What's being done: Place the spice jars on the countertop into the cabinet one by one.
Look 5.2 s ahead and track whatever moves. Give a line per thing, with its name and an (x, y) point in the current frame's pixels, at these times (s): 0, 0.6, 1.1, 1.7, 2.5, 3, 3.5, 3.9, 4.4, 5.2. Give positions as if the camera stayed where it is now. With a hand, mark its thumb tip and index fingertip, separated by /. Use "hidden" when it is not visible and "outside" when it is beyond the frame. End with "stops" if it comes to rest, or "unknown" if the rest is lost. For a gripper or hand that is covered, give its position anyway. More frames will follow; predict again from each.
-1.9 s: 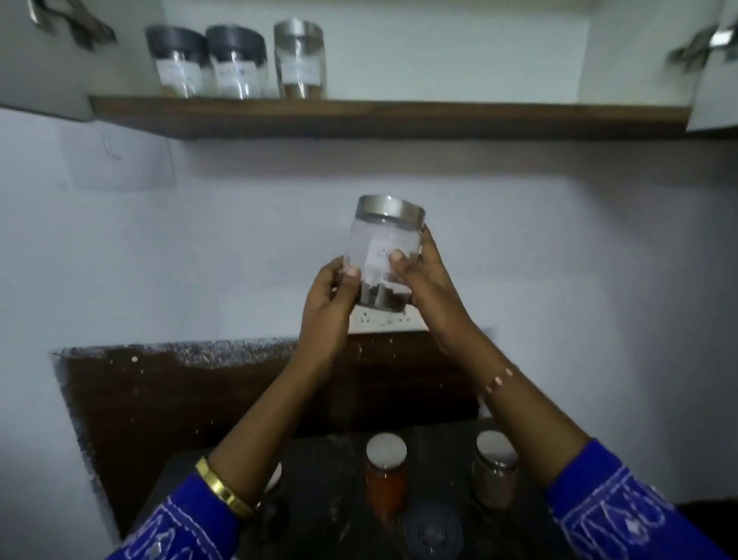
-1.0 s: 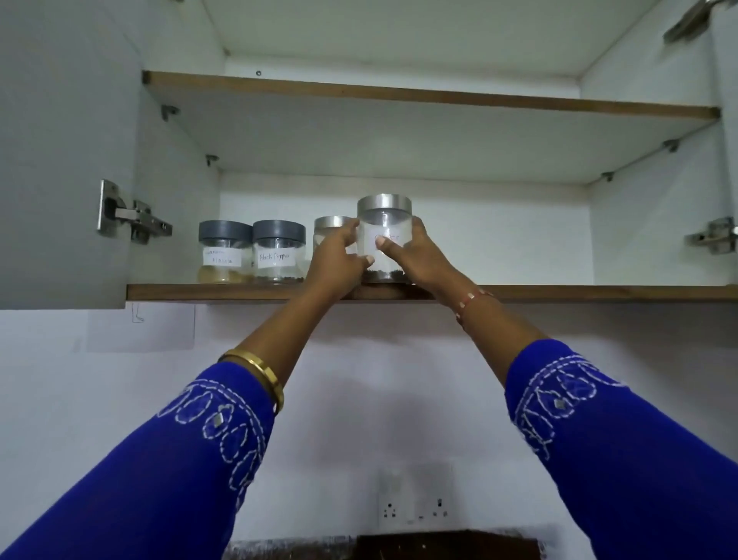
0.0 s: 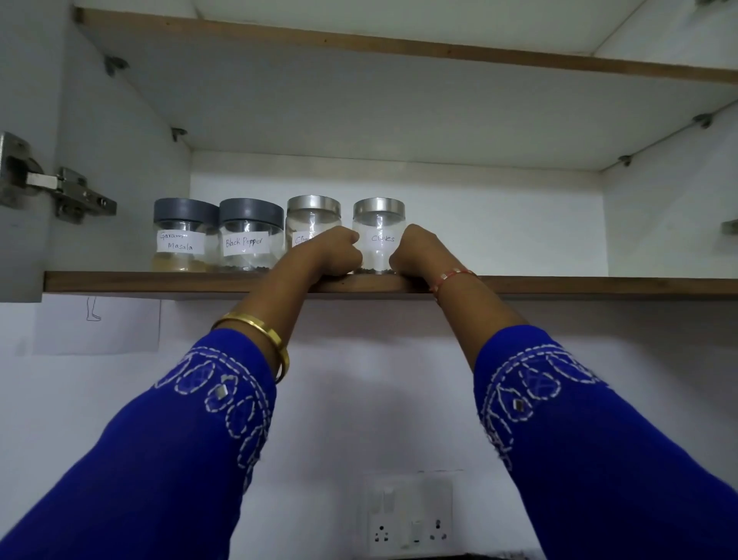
steel-lidded glass jar of cinnamon: outside outside outside outside outside outside outside outside outside (504, 221)
left hand: (355, 264)/(368, 253) (352, 281)/(370, 253) outside outside outside outside outside outside outside (475, 231)/(465, 219)
right hand: (401, 255)/(397, 257) (436, 310)/(435, 278) outside outside outside outside outside outside outside (499, 241)/(515, 189)

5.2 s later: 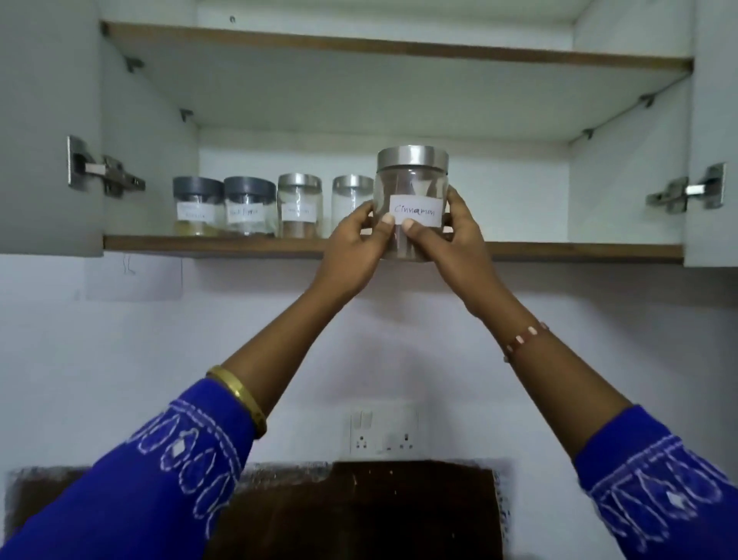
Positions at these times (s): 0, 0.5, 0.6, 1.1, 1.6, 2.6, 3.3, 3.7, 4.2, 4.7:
steel-lidded glass jar of cinnamon: (411, 203) (401, 186) (401, 187) (402, 201) (401, 206) hidden hidden hidden hidden hidden
left hand: (390, 211)/(392, 200) (385, 184)/(382, 182) (384, 187)/(380, 182) (391, 227)/(377, 204) (381, 228)/(386, 222) (387, 462)/(393, 428) outside outside outside outside
right hand: (404, 218)/(423, 180) (399, 177)/(426, 155) (398, 181)/(420, 161) (400, 212)/(427, 198) (421, 219)/(424, 212) (423, 484)/(441, 439) outside outside outside outside

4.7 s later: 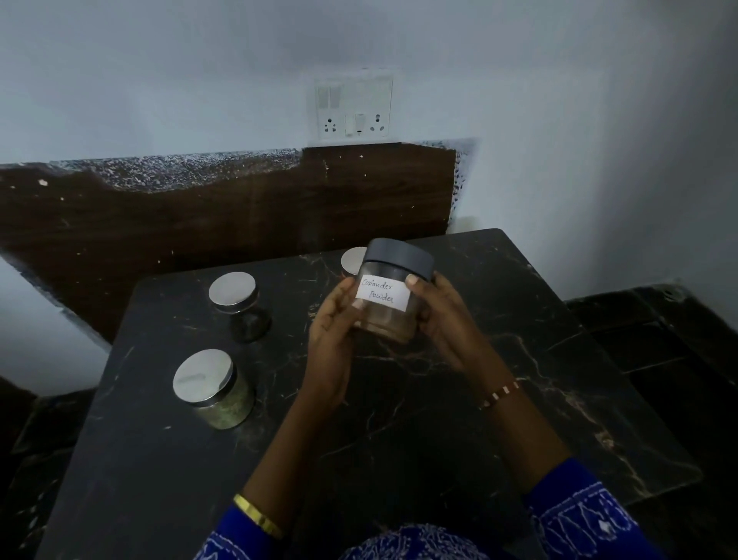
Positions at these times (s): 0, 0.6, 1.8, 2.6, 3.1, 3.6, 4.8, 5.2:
grey-lidded jar of coriander powder: (391, 291) (403, 256) outside outside outside outside stops
steel-lidded glass jar of green fennel: (214, 389) (214, 389) (214, 389) (214, 389) (214, 389) (214, 389) (214, 389) (202, 397)
left hand: (366, 305)/(361, 278) (383, 270)/(369, 250) outside outside outside outside (175, 365)/(169, 338) (157, 395)/(145, 380)
right hand: (405, 281)/(407, 265) (417, 252)/(404, 243) outside outside outside outside (260, 357)/(265, 319) (216, 425)/(218, 360)

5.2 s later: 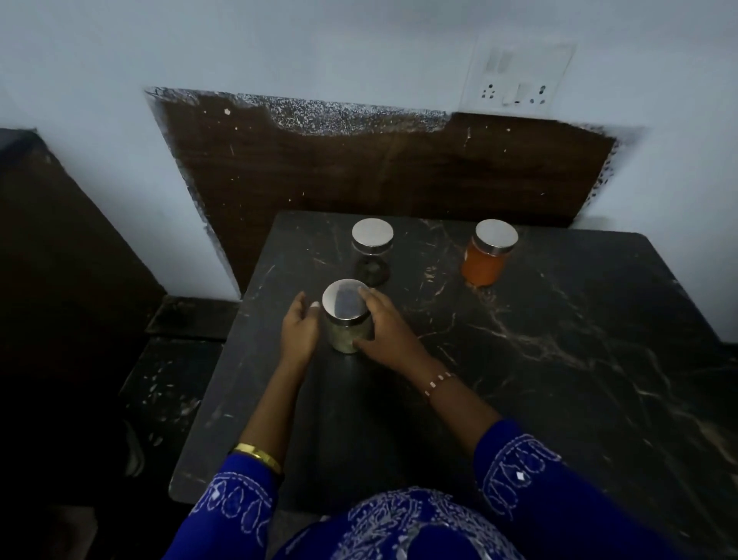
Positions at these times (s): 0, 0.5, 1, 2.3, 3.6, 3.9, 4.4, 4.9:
steel-lidded glass jar of green fennel: (347, 316) (352, 323) (408, 291) outside hidden hidden outside outside
left hand: (314, 303)/(301, 290) (323, 313)/(333, 306) (375, 290)/(401, 304) (652, 217)/(643, 204) unknown
right hand: (355, 342)/(362, 289) (340, 335)/(371, 299) (437, 267)/(411, 267) (721, 199)/(691, 190) unknown

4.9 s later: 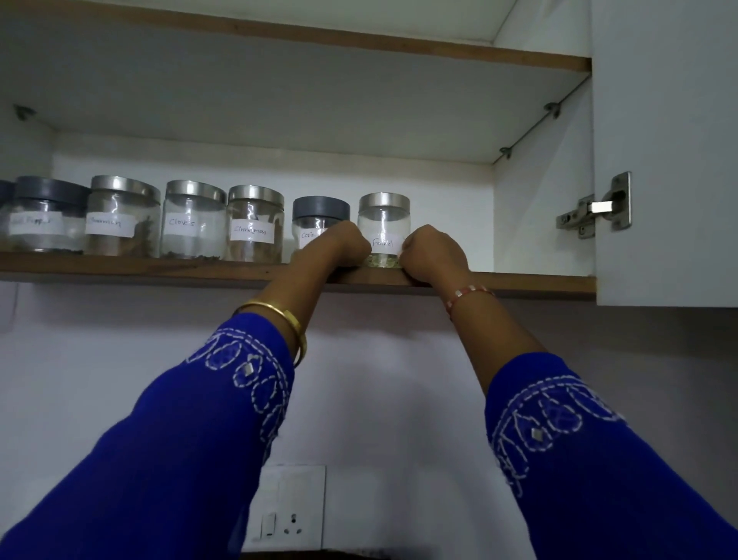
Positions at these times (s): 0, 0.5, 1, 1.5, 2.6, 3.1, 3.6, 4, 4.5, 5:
steel-lidded glass jar of red chilli powder: outside outside outside outside outside outside outside outside (316, 296) (426, 203)
left hand: (355, 247)/(358, 261) (332, 308)/(340, 285) outside outside outside outside outside outside (266, 314)/(291, 282) (409, 213)/(410, 201)
right hand: (407, 252)/(410, 255) (393, 331)/(407, 289) outside outside outside outside outside outside (329, 303)/(355, 258) (431, 198)/(442, 175)

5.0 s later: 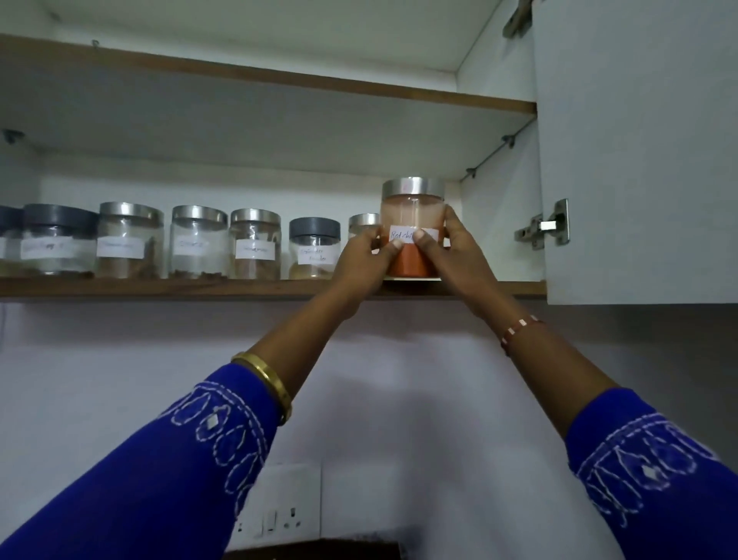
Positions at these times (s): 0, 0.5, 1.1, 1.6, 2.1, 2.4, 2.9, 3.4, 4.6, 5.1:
steel-lidded glass jar of red chilli powder: (412, 229) (422, 247) (426, 249) (425, 251) (425, 251) hidden hidden hidden hidden hidden
left hand: (399, 237)/(398, 225) (422, 254)/(403, 248) (403, 258)/(414, 256) (396, 291)/(405, 272) (264, 430)/(277, 403) outside/(116, 537) outside outside outside outside
right hand: (416, 225)/(423, 204) (429, 253)/(438, 239) (442, 264)/(449, 262) (438, 311)/(441, 286) (352, 425)/(363, 385) outside/(243, 520) outside outside outside outside

